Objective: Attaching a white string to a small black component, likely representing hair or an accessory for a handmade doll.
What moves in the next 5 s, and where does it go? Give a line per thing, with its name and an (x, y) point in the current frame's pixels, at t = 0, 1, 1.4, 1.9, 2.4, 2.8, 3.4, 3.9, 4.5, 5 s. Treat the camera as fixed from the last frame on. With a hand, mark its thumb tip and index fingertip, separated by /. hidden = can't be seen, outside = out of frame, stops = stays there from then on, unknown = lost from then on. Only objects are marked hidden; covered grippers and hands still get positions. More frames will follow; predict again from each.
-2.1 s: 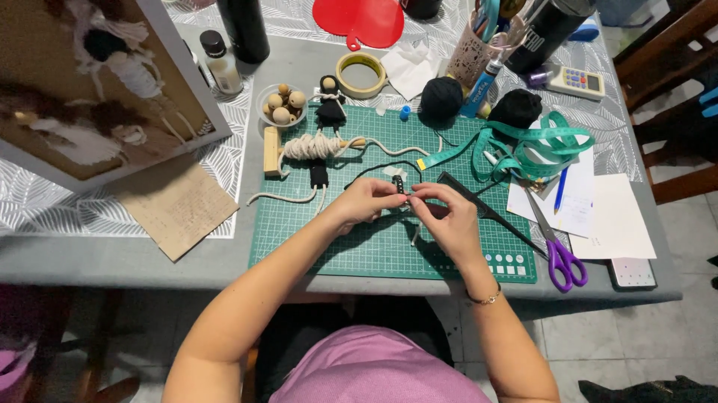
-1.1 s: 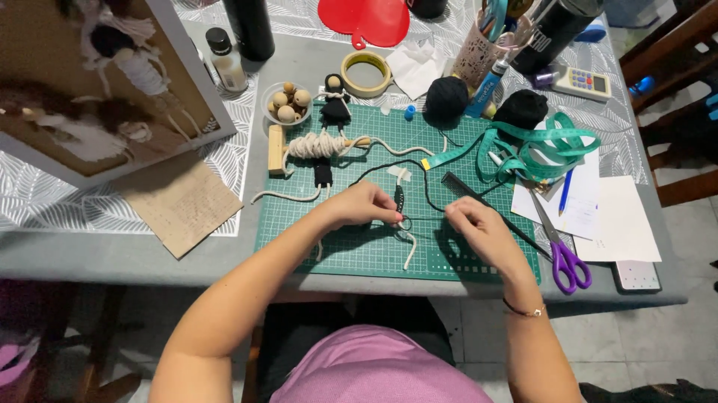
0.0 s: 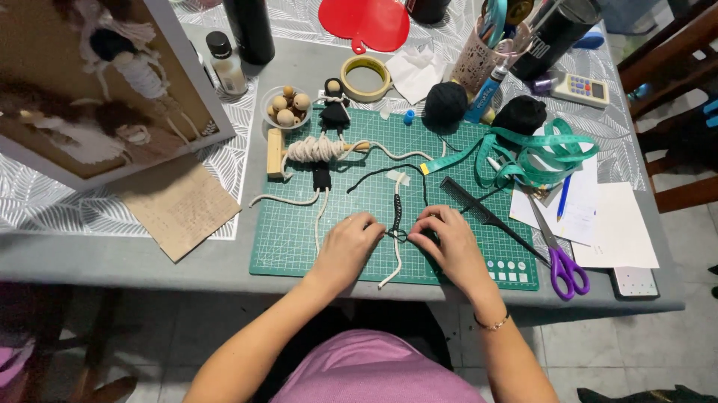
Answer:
white cord with knotted black yarn: (396, 222) (400, 219) (401, 213) (402, 215) (403, 221) (409, 214) (406, 203) (409, 213) stops
left hand: (383, 234)/(380, 233) (385, 224)/(383, 225) (387, 227)/(384, 228) (384, 226)/(381, 228) (378, 225)/(379, 228) (410, 208)/(415, 224) (414, 214)/(413, 217) (412, 207)/(414, 216) (415, 224)/(412, 215) (409, 224)/(409, 213)
right hand: (411, 236)/(415, 234) (416, 227)/(421, 226) (421, 226)/(408, 220) (426, 224)/(405, 219) (424, 228)/(421, 224) (425, 223)/(421, 221) (398, 223)/(390, 222) (422, 227)/(425, 227) (431, 229)/(443, 220) (422, 219)/(416, 216)

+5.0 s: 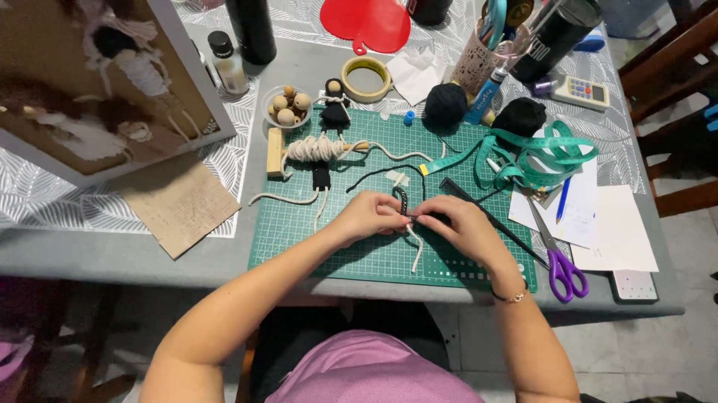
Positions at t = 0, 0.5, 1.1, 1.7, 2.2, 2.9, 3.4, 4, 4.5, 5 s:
white cord with knotted black yarn: (405, 213) (403, 214) (404, 212) (405, 212) (403, 211) (405, 208) (406, 209) (404, 210) (390, 219) (391, 218)
left hand: (408, 223)/(407, 212) (403, 222)/(402, 214) (406, 222)/(405, 213) (410, 224)/(405, 208) (404, 224)/(401, 212) (401, 217)/(401, 212) (402, 215)/(396, 218) (394, 211)/(390, 229) (358, 220)/(343, 230) (377, 229)/(373, 217)
right hand: (420, 218)/(415, 216) (418, 230)/(419, 231) (413, 233)/(419, 213) (412, 221)/(407, 212) (406, 217)/(403, 212) (406, 213)/(402, 213) (407, 215)/(403, 215) (407, 214)/(404, 213) (418, 241)/(411, 240) (405, 234)/(406, 225)

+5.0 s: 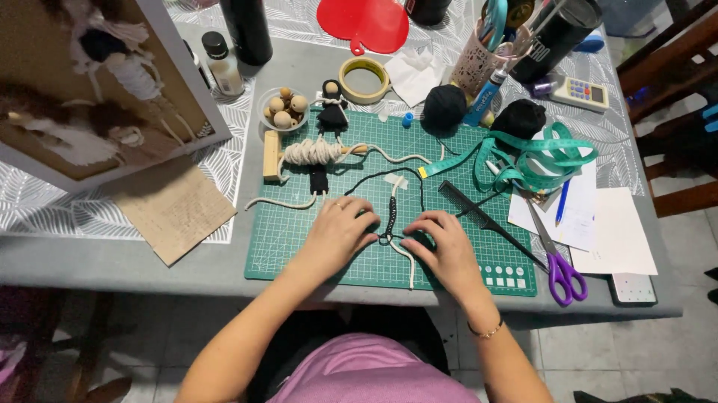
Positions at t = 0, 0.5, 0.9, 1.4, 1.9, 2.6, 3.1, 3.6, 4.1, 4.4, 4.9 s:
white cord with knotted black yarn: (390, 225) (392, 224) (393, 225) (399, 225) (405, 220) (409, 214) (410, 212) stops
left hand: (376, 237)/(373, 224) (380, 237)/(372, 228) (379, 229)/(372, 229) (373, 224)/(370, 233) (411, 226)/(407, 226) (406, 219)/(409, 220) (407, 217)/(407, 218) (406, 223)/(407, 218) (404, 222)/(394, 194) (407, 221)/(408, 222) (413, 214)/(412, 210)
right hand: (405, 241)/(406, 232) (413, 239)/(418, 231) (410, 235)/(410, 232) (419, 232)/(419, 230) (421, 234)/(417, 231) (419, 234)/(414, 227) (413, 223)/(420, 213) (415, 215)/(424, 206) (411, 217)/(423, 209) (406, 218)/(419, 210) (418, 215)/(429, 201)

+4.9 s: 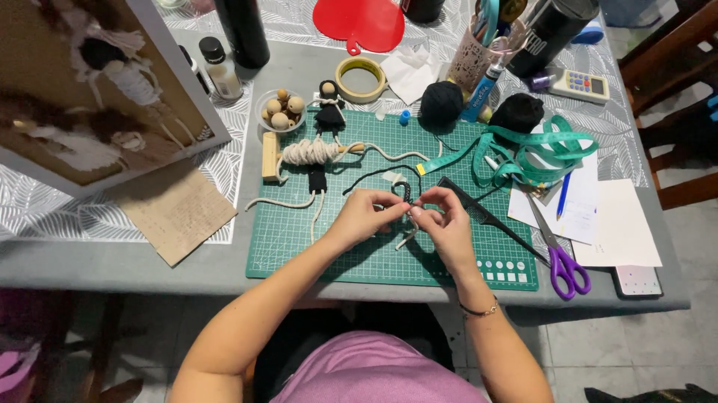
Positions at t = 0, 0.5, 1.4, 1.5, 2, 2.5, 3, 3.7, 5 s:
white cord with knotted black yarn: (407, 203) (405, 202) (403, 201) (403, 201) (404, 205) (405, 216) (393, 221) stops
left hand: (408, 208)/(407, 204) (407, 209)/(406, 208) (405, 207)/(405, 205) (407, 207)/(406, 206) (406, 211)/(406, 210) (404, 227)/(396, 219) (367, 232)/(363, 230) (370, 231)/(363, 232) (369, 230)/(366, 237)
right hand: (413, 209)/(425, 195) (412, 206)/(421, 196) (406, 212)/(414, 207) (407, 211)/(412, 208) (412, 213)/(412, 213) (443, 223)/(456, 222) (399, 262)/(393, 258) (428, 236)/(432, 235) (417, 226)/(399, 225)

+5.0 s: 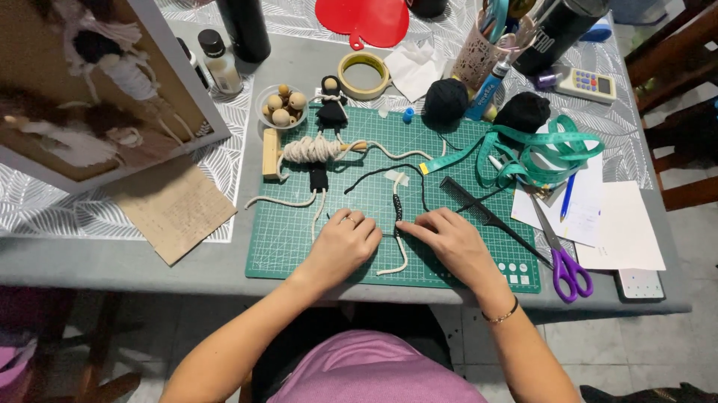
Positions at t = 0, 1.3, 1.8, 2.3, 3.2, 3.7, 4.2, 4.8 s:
left hand: (372, 230)/(369, 237) (392, 232)/(385, 230) (387, 230)/(384, 228) (380, 242)/(383, 225) (353, 272)/(350, 264) (321, 247)/(321, 242) (375, 217)/(380, 216) (408, 227)/(404, 227)
right hand: (422, 226)/(403, 225) (410, 234)/(411, 233) (412, 234)/(413, 233) (404, 242)/(408, 225) (420, 250)/(429, 231) (352, 284)/(336, 276) (391, 264)/(388, 265) (408, 255)/(420, 242)

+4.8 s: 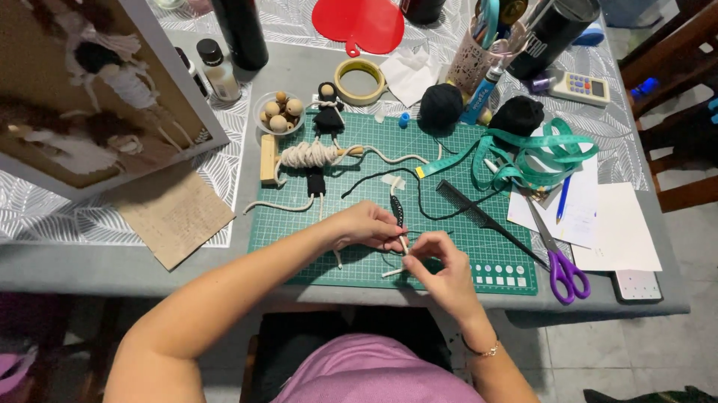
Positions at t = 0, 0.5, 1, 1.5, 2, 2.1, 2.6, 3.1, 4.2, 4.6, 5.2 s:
left hand: (405, 231)/(401, 231) (405, 244)/(400, 233) (407, 244)/(403, 229) (403, 245)/(399, 230) (403, 244)/(399, 232) (404, 244)/(401, 233) (406, 243)/(402, 229) (406, 242)/(402, 226) (405, 236)/(398, 234) (406, 237)/(399, 234) (387, 231)/(381, 240)
right hand: (404, 258)/(416, 246) (418, 242)/(413, 239) (454, 230)/(452, 225) (414, 223)/(419, 223) (441, 263)/(451, 261) (438, 251)/(439, 242) (414, 241)/(415, 239) (407, 240)/(407, 232) (413, 228)/(422, 212) (411, 227)/(427, 218) (405, 239)/(411, 219)

